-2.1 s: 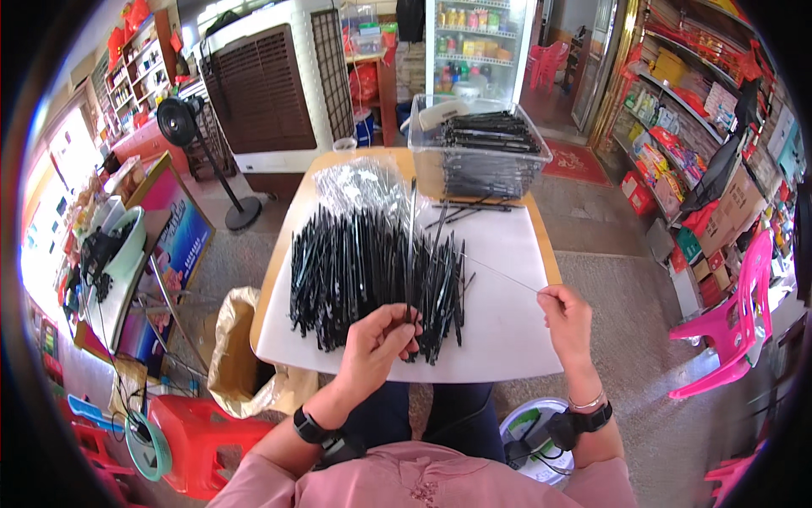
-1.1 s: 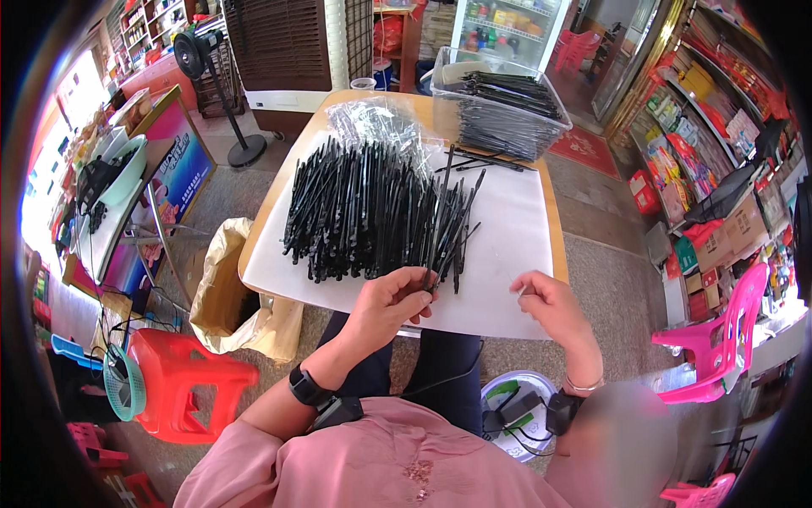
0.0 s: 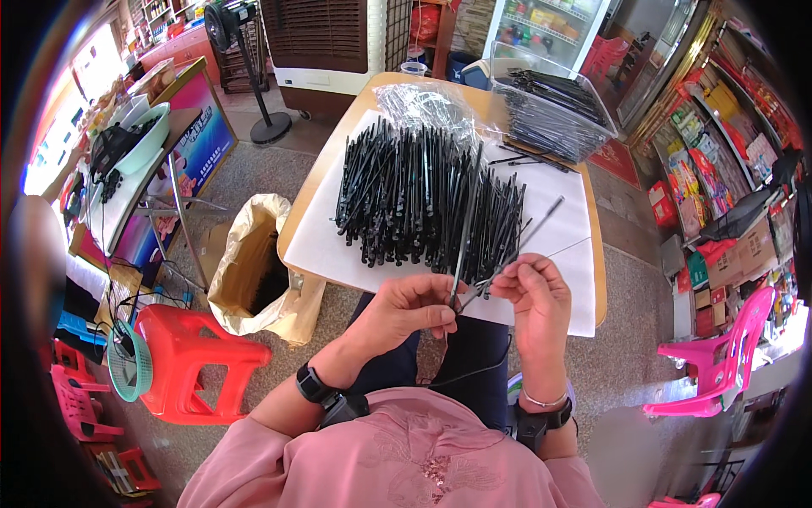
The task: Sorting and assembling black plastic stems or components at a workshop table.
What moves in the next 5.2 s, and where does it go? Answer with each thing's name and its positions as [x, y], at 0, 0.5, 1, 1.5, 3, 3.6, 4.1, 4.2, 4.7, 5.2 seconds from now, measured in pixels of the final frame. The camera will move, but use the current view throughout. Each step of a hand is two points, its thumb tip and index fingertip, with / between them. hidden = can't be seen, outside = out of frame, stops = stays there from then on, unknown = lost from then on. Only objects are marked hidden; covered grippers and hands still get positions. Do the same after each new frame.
black hinged plastic stem: [467, 229] [472, 242] [475, 248] [468, 255] [428, 253] [452, 247] [479, 250] [499, 249] [570, 239] [572, 233]
thin silver wire: [543, 258] [513, 268] [500, 268] [479, 277] [540, 254] [537, 256] [535, 241] [546, 228] hidden hidden
left hand: [451, 311]/[464, 289] [447, 322]/[459, 298] [447, 326]/[460, 301] [448, 328]/[461, 308] [480, 294]/[484, 289] [489, 296]/[499, 285] [509, 294]/[511, 283] [511, 300]/[512, 291] [504, 322]/[511, 307] [470, 312]/[474, 295]
right hand: [530, 266]/[524, 259] [496, 284]/[489, 275] [488, 281]/[482, 275] [479, 281]/[471, 277] [516, 275]/[509, 270] [520, 279]/[510, 276] [531, 262]/[526, 265] [532, 257]/[527, 261] [570, 245]/[575, 245] [509, 244]/[520, 236]

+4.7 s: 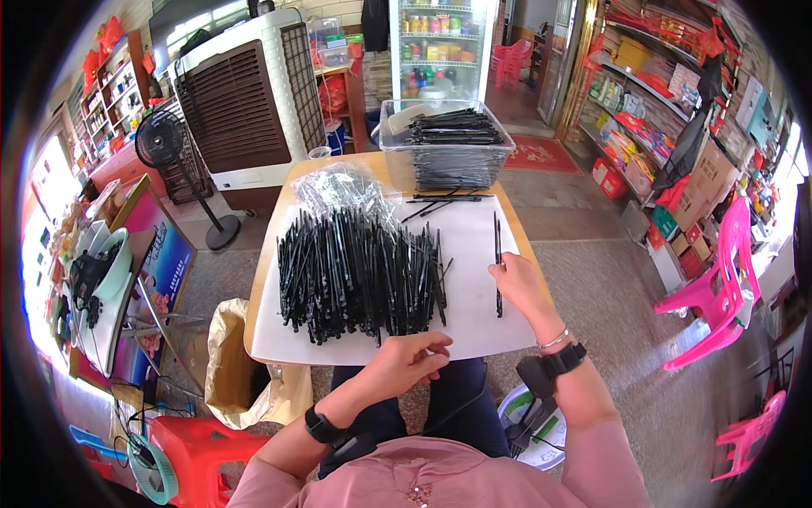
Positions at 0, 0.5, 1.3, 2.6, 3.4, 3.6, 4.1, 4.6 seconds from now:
black hinged plastic stem: hidden [439, 292] [455, 297] [337, 254] [317, 255] [314, 254] [326, 257] [330, 259]
left hand: [443, 358]/[448, 343] [414, 359]/[416, 342] [447, 338]/[438, 319] [333, 310]/[346, 294] [317, 310]/[330, 294] [313, 309]/[326, 295] [324, 310]/[336, 296] unknown
right hand: [495, 268]/[502, 265] [439, 287]/[448, 276] [447, 315]/[446, 304] [402, 218]/[407, 221] [388, 212]/[384, 208] [368, 205]/[360, 191] [372, 210]/[378, 211] [393, 199]/[397, 203]

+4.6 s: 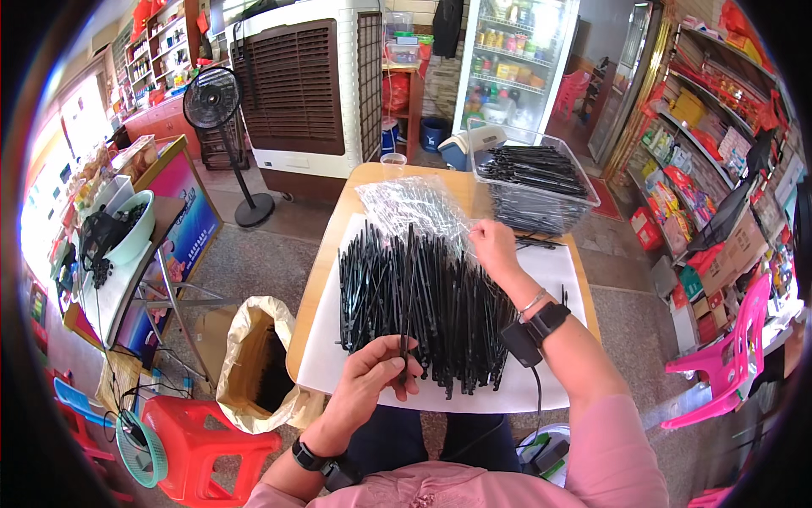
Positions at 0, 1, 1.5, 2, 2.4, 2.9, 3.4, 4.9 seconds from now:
black hinged plastic stem: [416, 296] [424, 302] [428, 303] [431, 304] [434, 305] [456, 313] [454, 321] [469, 321]
thin silver wire: hidden hidden hidden hidden [496, 255] [501, 265] [515, 297] [559, 347]
right hand: [474, 230]/[476, 234] [465, 246]/[471, 247] [471, 230]/[475, 235] [487, 238]/[490, 237] [508, 244]/[508, 239] [517, 253]/[511, 252] [521, 290]/[515, 286] [595, 340]/[609, 315]

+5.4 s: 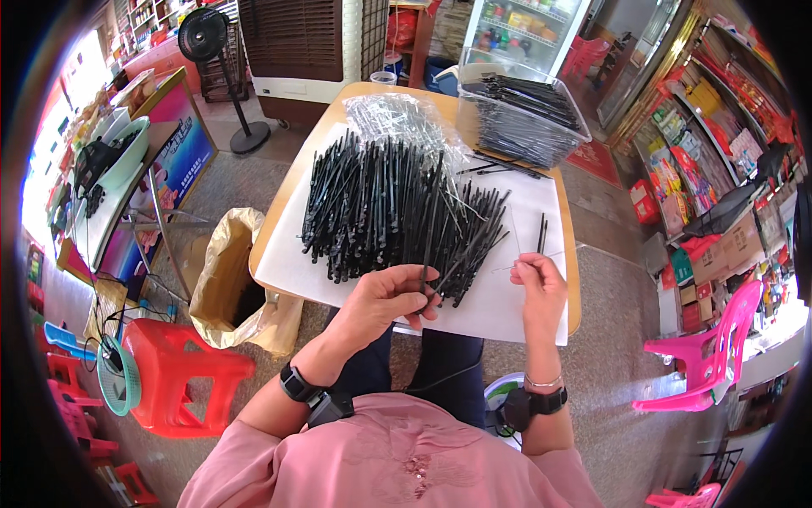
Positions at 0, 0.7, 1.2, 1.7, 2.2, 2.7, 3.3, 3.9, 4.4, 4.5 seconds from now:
black hinged plastic stem: [430, 230] [451, 238] [459, 244] [465, 250] [459, 248] [451, 243] [457, 246] [460, 245] [408, 250] [424, 250]
thin silver wire: [528, 262] [489, 280] [494, 275] [480, 272] [467, 280] [463, 281] [457, 279] [456, 279] [480, 267] [488, 277]
left hand: [422, 296]/[435, 274] [434, 313]/[447, 284] [435, 315]/[450, 289] [432, 318]/[447, 296] [435, 320]/[451, 298] [434, 318]/[447, 292] [433, 321]/[446, 297] [435, 322]/[449, 300] [426, 281]/[421, 277] [430, 288]/[425, 283]
right hand: [522, 264]/[520, 259] [491, 277]/[487, 272] [489, 278]/[482, 271] [475, 278]/[470, 273] [471, 279]/[466, 276] [475, 275]/[470, 272] [472, 274]/[467, 271] [468, 274]/[462, 272] [474, 284]/[468, 273] [479, 286]/[471, 277]

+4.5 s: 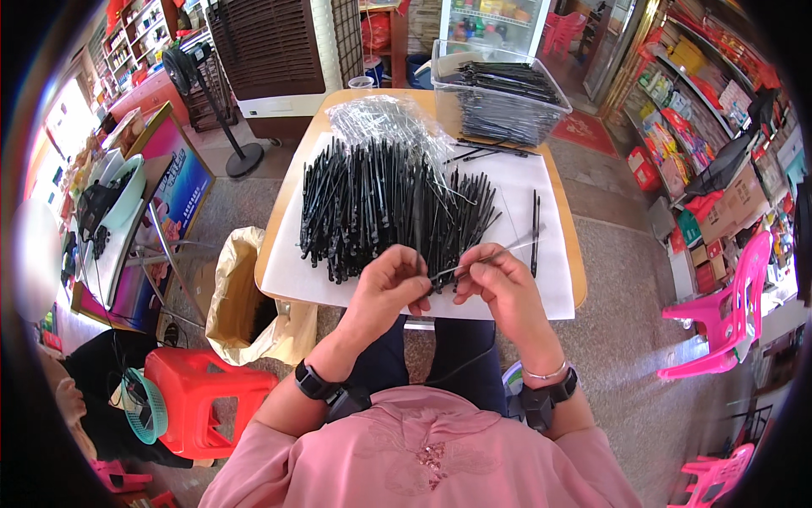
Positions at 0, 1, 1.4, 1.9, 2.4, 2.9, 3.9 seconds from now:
black hinged plastic stem: [419, 241] [400, 256] [403, 264] [413, 284] [418, 275] [467, 274] [538, 225]
thin silver wire: [482, 258] [477, 272] [485, 270] [500, 271] [495, 258] hidden hidden
left hand: [427, 276]/[422, 272] [449, 305]/[453, 294] [452, 309]/[453, 300] [453, 312]/[453, 304] [463, 314]/[469, 296] [475, 312]/[476, 291] [462, 266]/[462, 248]
right hand: [474, 268]/[465, 260] [483, 280]/[470, 275] [484, 286]/[472, 280] [483, 288]/[472, 282] [480, 286]/[476, 283] [487, 271]/[490, 272] [520, 241]/[524, 244]

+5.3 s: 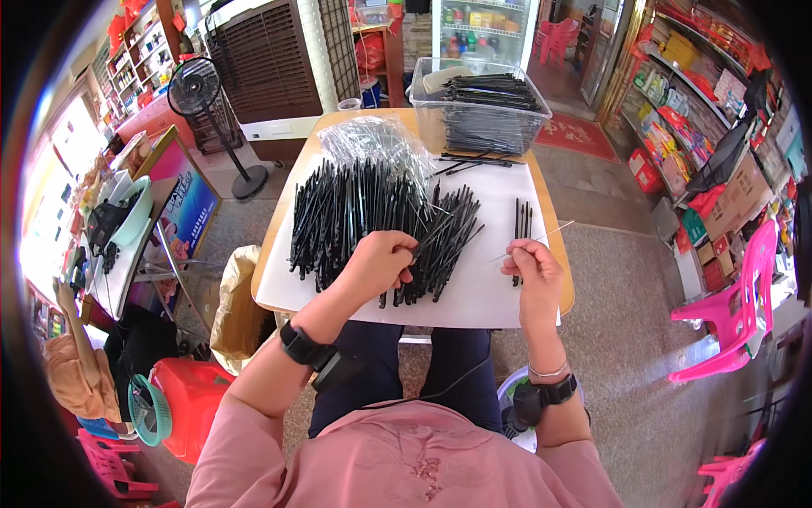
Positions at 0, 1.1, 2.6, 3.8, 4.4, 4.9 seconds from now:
thin silver wire: [532, 241] [447, 268] [465, 264] hidden hidden hidden
black hinged plastic stem: [429, 226] [407, 246] [413, 263] [478, 249] [508, 240] [508, 240]
left hand: [407, 258]/[416, 250] [408, 316]/[417, 298] [423, 302]/[422, 300] [458, 310]/[459, 294] [419, 313]/[423, 309] [420, 301]/[424, 297]
right hand: [517, 250]/[512, 247] [457, 272]/[449, 264] [449, 277]/[440, 275] [478, 270]/[482, 262] [468, 260]/[459, 243] [466, 275]/[459, 270]

